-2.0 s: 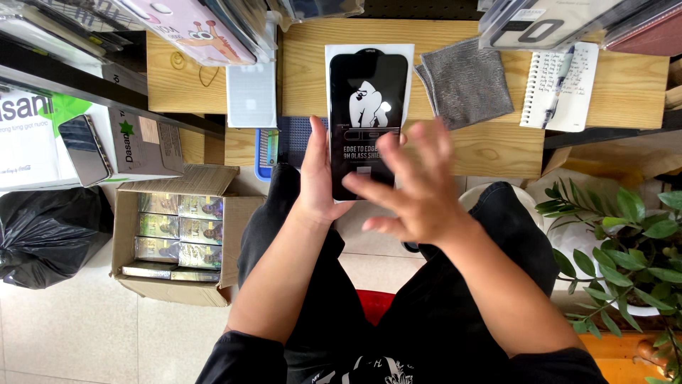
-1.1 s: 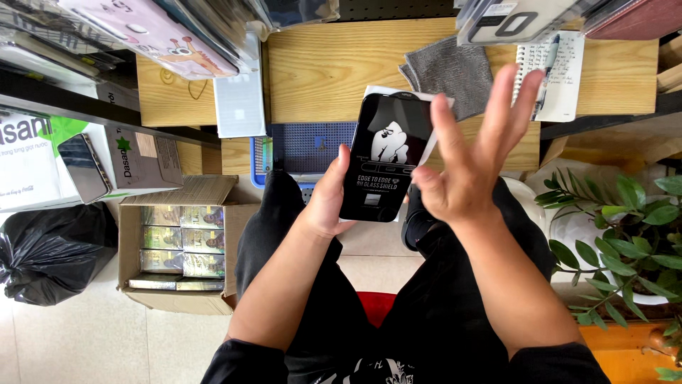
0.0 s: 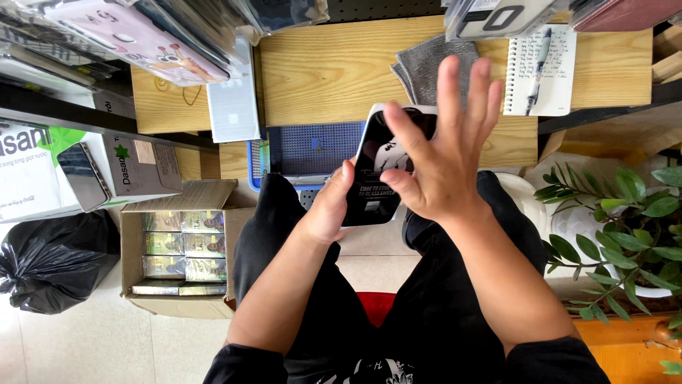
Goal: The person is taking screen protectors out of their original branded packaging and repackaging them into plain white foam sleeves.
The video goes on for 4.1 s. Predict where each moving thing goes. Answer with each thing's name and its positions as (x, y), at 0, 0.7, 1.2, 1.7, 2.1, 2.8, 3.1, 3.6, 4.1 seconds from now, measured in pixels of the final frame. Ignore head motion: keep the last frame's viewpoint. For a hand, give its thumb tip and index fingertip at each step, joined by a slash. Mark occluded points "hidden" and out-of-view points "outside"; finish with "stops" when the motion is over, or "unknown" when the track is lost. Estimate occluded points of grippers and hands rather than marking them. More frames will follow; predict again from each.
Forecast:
black screen protector with gorilla print: (382, 165) (367, 156) (348, 139) (318, 123) (316, 126) (298, 128) (294, 126) (304, 123) (304, 123)
white foam sleeve: (384, 162) (371, 150) (352, 136) (313, 116) (320, 121) (299, 129) (293, 127) (302, 129) (300, 130)
left hand: (349, 162)/(394, 158) (326, 149)/(389, 146) (308, 128)/(357, 123) (281, 110)/(338, 105) (276, 112)/(342, 101) (256, 120)/(290, 87) (254, 119)/(284, 93) (264, 118)/(301, 95) (272, 120)/(268, 99)
right hand: (390, 186)/(391, 107) (408, 165)/(410, 88) (385, 184)/(375, 115) (367, 200)/(350, 140) (373, 197)/(350, 141) (370, 200)/(346, 146) (371, 193)/(354, 134) (368, 187)/(367, 122) (349, 223)/(344, 150)

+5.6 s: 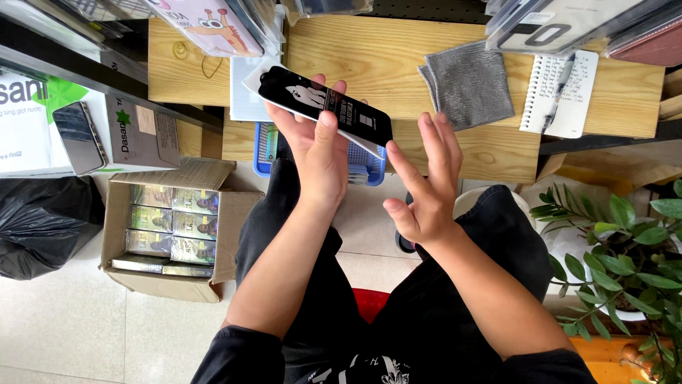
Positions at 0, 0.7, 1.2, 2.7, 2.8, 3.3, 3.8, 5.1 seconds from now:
black screen protector with gorilla print: (326, 105) (337, 108) (355, 113) (429, 152) (433, 161) (438, 167) (441, 157) (479, 145)
white foam sleeve: (318, 112) (324, 110) (341, 112) (399, 164) (403, 170) (408, 175) (422, 163) (357, 128)
left hand: (328, 111)/(266, 87) (347, 113)/(278, 79) (374, 129)/(309, 78) (416, 202)/(432, 134) (420, 213)/(435, 132) (421, 219)/(443, 146) (438, 212)/(445, 125) (365, 120)/(365, 99)
right hand: (386, 207)/(388, 143) (380, 200)/(375, 147) (373, 201)/(372, 152) (444, 217)/(405, 160) (460, 197)/(432, 140) (505, 151)/(471, 93) (459, 136)/(466, 84) (537, 106)/(494, 74)

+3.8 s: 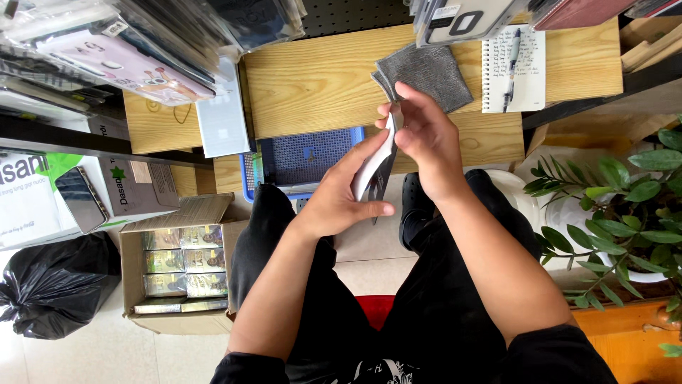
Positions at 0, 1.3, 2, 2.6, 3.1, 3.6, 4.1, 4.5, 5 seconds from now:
black screen protector with gorilla print: (388, 160) (419, 142) (413, 146) (407, 144) (404, 138) stops
white foam sleeve: (371, 169) (310, 147) (313, 150) stops
left hand: (396, 212)/(384, 129) (312, 139)/(315, 118) (317, 137)/(312, 117) stops
right hand: (396, 137)/(399, 88) (460, 97)/(417, 75) (457, 106)/(410, 80) (442, 105)/(397, 80) (436, 93)/(396, 74) (432, 100)/(393, 78) (434, 94)/(395, 75) (439, 85)/(398, 69) (437, 83)/(397, 71)

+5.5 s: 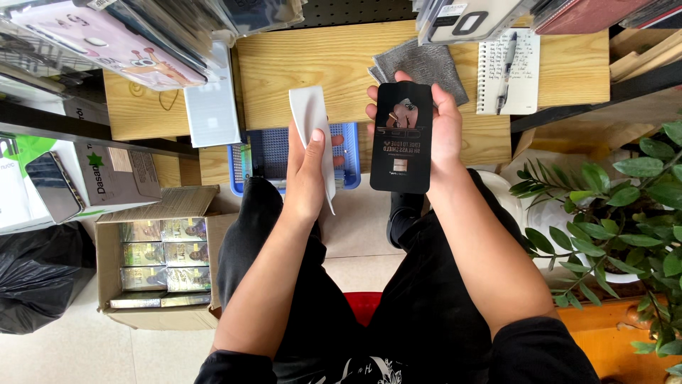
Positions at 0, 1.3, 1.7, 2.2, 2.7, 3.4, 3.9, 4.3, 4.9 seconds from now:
black screen protector with gorilla print: (402, 137) (396, 149) (397, 148) (399, 149) (399, 150) (398, 152) (398, 151) (397, 151) (392, 142)
right hand: (430, 85)/(398, 78) (436, 98)/(382, 76) (440, 99)/(392, 79) (444, 102)/(396, 83) (442, 103)/(393, 83) (441, 106)/(392, 88) (442, 105)/(391, 85) (440, 103)/(389, 84) (419, 89)/(383, 78)

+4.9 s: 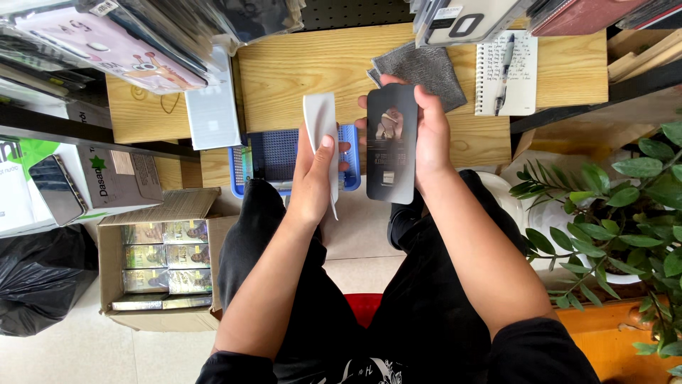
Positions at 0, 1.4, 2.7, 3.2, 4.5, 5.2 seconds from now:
black screen protector with gorilla print: (391, 143) (313, 128) (380, 174) (455, 126) (471, 125) (455, 136)
white foam sleeve: (323, 147) (305, 152) (357, 192) (370, 183) (375, 221) (380, 220)
left hand: (326, 135)/(325, 112) (278, 128)/(331, 119) (354, 146)/(397, 166) (374, 168)/(372, 178) (383, 196)/(348, 200) (389, 199)/(360, 209)
right hand: (416, 90)/(381, 80) (328, 221)/(301, 168) (433, 118)/(377, 87) (547, 72)/(478, 48) (564, 70)/(488, 47) (532, 75)/(457, 68)

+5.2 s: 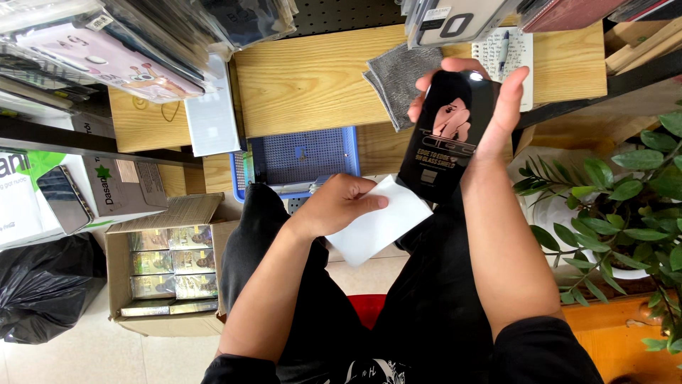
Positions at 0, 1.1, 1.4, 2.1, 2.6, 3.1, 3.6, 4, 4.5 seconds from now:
white foam sleeve: (378, 221) (325, 124) (329, 140) (334, 159) (348, 142) (348, 142) (346, 133) (343, 117) (344, 107)
stack of white-sleeved screen protectors: (211, 116) (211, 116) (211, 116) (211, 116) (211, 116) (211, 116) (211, 116) (209, 106) (197, 106)
left hand: (387, 200)/(358, 210) (296, 133)/(283, 129) (324, 141)/(288, 136) (334, 154)/(294, 164) (326, 142)/(316, 129) (319, 141)/(317, 124) (282, 124)/(284, 129) (245, 132)/(193, 105) (228, 139)/(169, 111)
right hand: (521, 73)/(448, 69) (362, 131)/(373, 121) (370, 133)/(377, 136) (353, 148)/(382, 155) (369, 141)/(375, 124) (374, 134)/(371, 121) (369, 132)/(374, 122) (359, 128)/(368, 119) (358, 122)/(369, 111)

